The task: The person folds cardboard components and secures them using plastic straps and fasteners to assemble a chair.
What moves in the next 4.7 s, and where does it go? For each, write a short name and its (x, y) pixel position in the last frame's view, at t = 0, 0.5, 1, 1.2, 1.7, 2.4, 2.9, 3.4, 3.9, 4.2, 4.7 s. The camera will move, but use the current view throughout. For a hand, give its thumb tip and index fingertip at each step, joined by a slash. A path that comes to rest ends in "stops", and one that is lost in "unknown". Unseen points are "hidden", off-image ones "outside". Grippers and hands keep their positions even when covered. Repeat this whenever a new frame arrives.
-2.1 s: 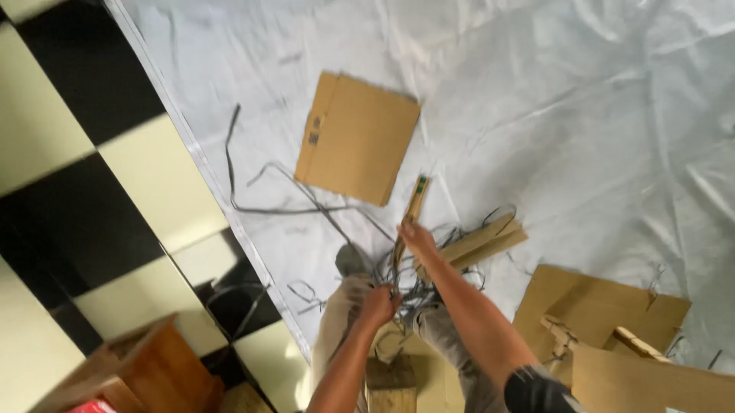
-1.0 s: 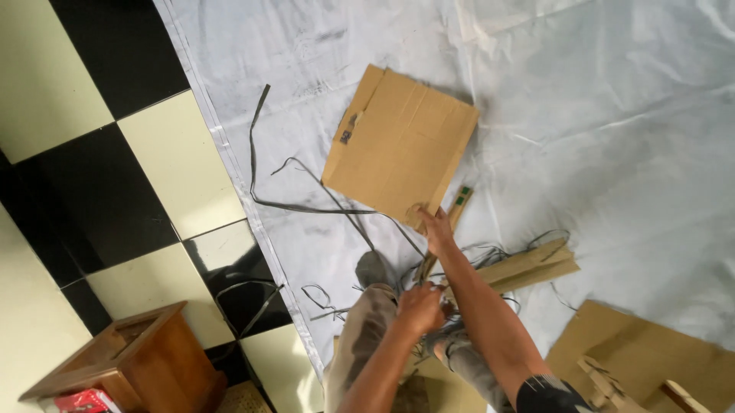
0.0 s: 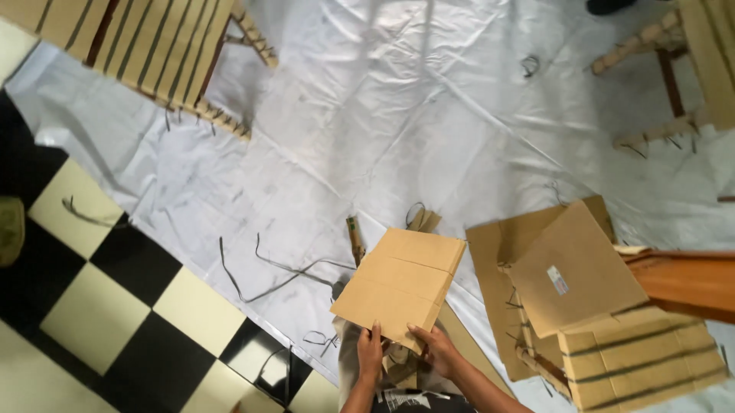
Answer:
plain folded cardboard sheet: (400, 285) (455, 296) (473, 295) (499, 315) (557, 364) outside outside outside outside outside outside
left hand: (376, 323)/(382, 333) (424, 337)/(423, 336) (440, 327)/(434, 325) (462, 337)/(450, 339) (507, 347)/(496, 345) (602, 366)/(595, 349) (651, 408)/(639, 384) outside/(664, 402) outside outside outside
right hand: (412, 328)/(411, 329) (438, 346)/(427, 349) (470, 360)/(465, 361) (507, 374)/(508, 374) outside outside outside outside outside outside outside

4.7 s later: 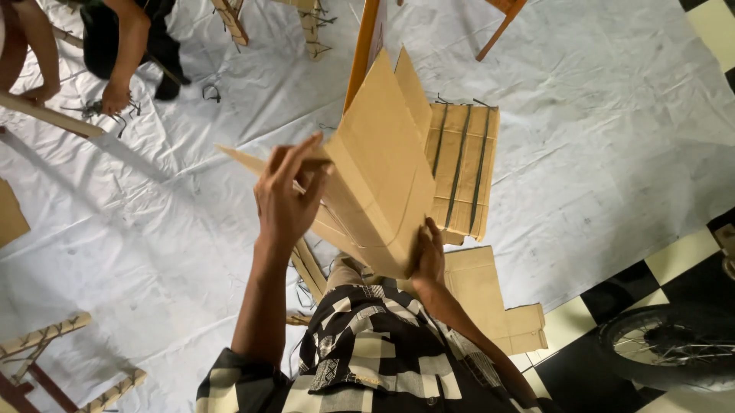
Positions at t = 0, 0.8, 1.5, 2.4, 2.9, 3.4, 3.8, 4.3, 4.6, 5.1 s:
plain folded cardboard sheet: (362, 184) (404, 146) (386, 136) (369, 131) (379, 117) (370, 107) (394, 111) (394, 127) stops
cardboard sheet with white label: (413, 94) (413, 94) (413, 94) hidden hidden hidden hidden (372, 228) stops
left hand: (328, 165)/(320, 134) (401, 176)/(388, 127) (323, 227)/(317, 223) (339, 221)/(335, 220) (316, 231)/(314, 228) (337, 215)/(337, 215) (352, 205)/(352, 207) (354, 206)/(356, 210) (363, 207)/(363, 214) (360, 208)/(364, 211)
right hand: (427, 234)/(433, 223) (382, 240)/(395, 215) (391, 231)/(400, 207) (347, 229)/(368, 175) (289, 181)/(276, 172) (324, 179)/(316, 172) (328, 192)/(324, 184) (438, 210)/(439, 201) (383, 215)/(404, 214) (392, 224)/(425, 216)

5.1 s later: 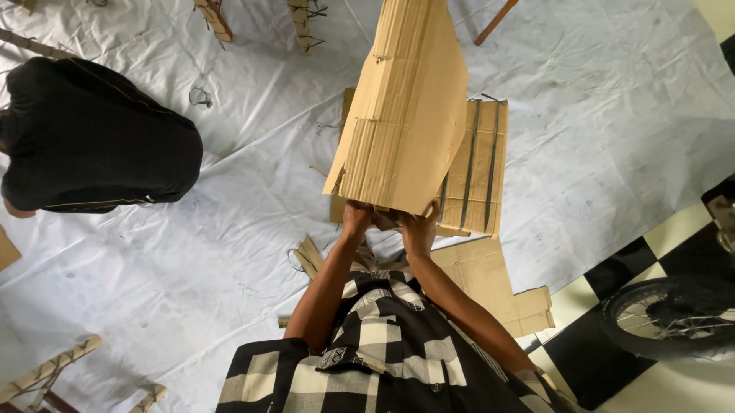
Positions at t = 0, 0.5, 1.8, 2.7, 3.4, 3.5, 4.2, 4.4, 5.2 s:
plain folded cardboard sheet: (401, 112) (403, 113) (396, 113) (396, 113) (396, 113) (396, 113) (391, 112) (387, 112) (370, 114)
cardboard sheet with white label: (386, 218) (384, 219) (368, 218) (364, 222) (354, 223) (353, 224) (358, 231) (362, 222) (367, 219)
left hand: (368, 199)/(372, 202) (374, 206)/(362, 196) (362, 214)/(346, 203) (349, 219)/(324, 210) (336, 220)/(292, 203) (341, 221)/(305, 202) (340, 191)/(346, 193) (317, 180)/(313, 156) (314, 170)/(258, 182)
right hand: (402, 213)/(434, 202) (393, 214)/(426, 197) (390, 224)/(392, 219) (391, 230)/(389, 207) (398, 228)/(394, 205) (398, 228)/(393, 203) (399, 231)/(393, 204) (400, 224)/(399, 196) (405, 218)/(403, 211)

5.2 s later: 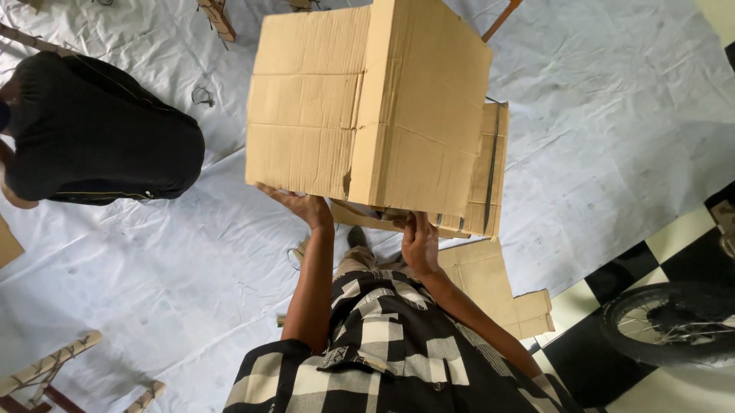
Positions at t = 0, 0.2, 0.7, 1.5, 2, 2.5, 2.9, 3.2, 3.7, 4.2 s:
plain folded cardboard sheet: (373, 109) (391, 109) (409, 109) stops
cardboard sheet with white label: (367, 218) (369, 217) (366, 218) (371, 219) (376, 217) (387, 224) (387, 229) (388, 225) (391, 224) hidden
left hand: (314, 168)/(259, 179) (315, 166)/(292, 179) (340, 180)/(323, 166) (360, 183)/(360, 170) (367, 185)/(369, 164) (393, 248)/(382, 191) (396, 225)/(375, 198) (397, 217)/(376, 197) (397, 216)/(381, 209) (396, 199)/(379, 194)
right hand: (405, 217)/(403, 210) (401, 216)/(397, 203) (391, 218)/(389, 200) (384, 222)/(389, 202) (361, 242)/(392, 186) (379, 237)/(399, 191) (398, 240)/(398, 202) (401, 219)/(421, 184) (399, 225)/(402, 181) (416, 234)/(409, 194)

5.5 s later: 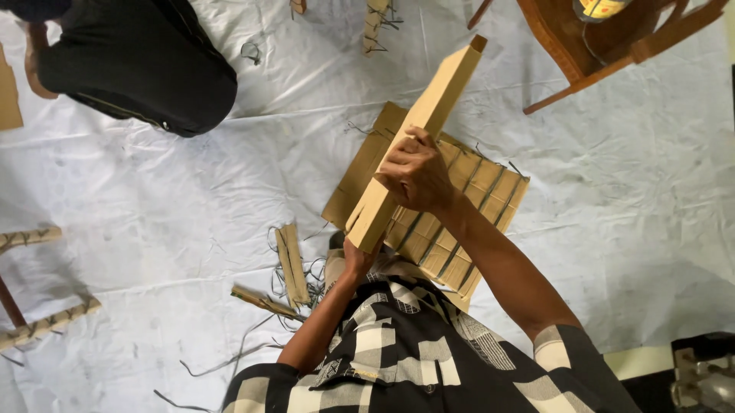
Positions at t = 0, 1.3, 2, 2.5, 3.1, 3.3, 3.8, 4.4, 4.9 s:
plain folded cardboard sheet: (413, 140) (397, 154) (389, 149) (388, 152) (386, 156) (386, 155) (387, 153) (397, 170) (397, 170)
left hand: (392, 227)/(373, 227) (381, 233)/(360, 217) (382, 220)/(360, 207) (379, 222)/(362, 214) (375, 233)/(355, 222) (374, 234)/(355, 223) (378, 236)/(336, 209) (380, 240)/(330, 212) (378, 260)/(330, 232)
right hand: (373, 176)/(386, 179) (364, 181)/(376, 181) (363, 185)/(364, 177) (373, 199)/(361, 180) (366, 198)/(352, 176) (369, 205)/(351, 174) (369, 209)/(351, 173) (410, 211)/(392, 180) (429, 232)/(424, 222)

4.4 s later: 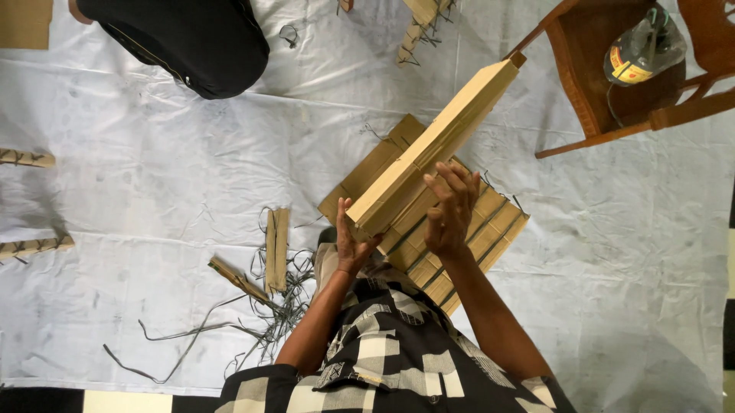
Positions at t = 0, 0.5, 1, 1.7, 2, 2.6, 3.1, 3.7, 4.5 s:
left hand: (385, 236)/(342, 197) (376, 257)/(335, 219) (329, 306)/(319, 299) (337, 325)/(332, 319) (347, 347)/(343, 340) (384, 376)/(378, 374) (429, 364)/(424, 362) (426, 367)/(423, 366) (399, 381)/(399, 380)
right hand: (433, 208)/(421, 175) (436, 238)/(432, 229) (428, 302)/(434, 307) (437, 310)/(440, 308) (444, 310)/(444, 309) (452, 293)/(455, 291) (468, 267)/(468, 262) (461, 264)/(461, 261) (425, 269)/(429, 264)

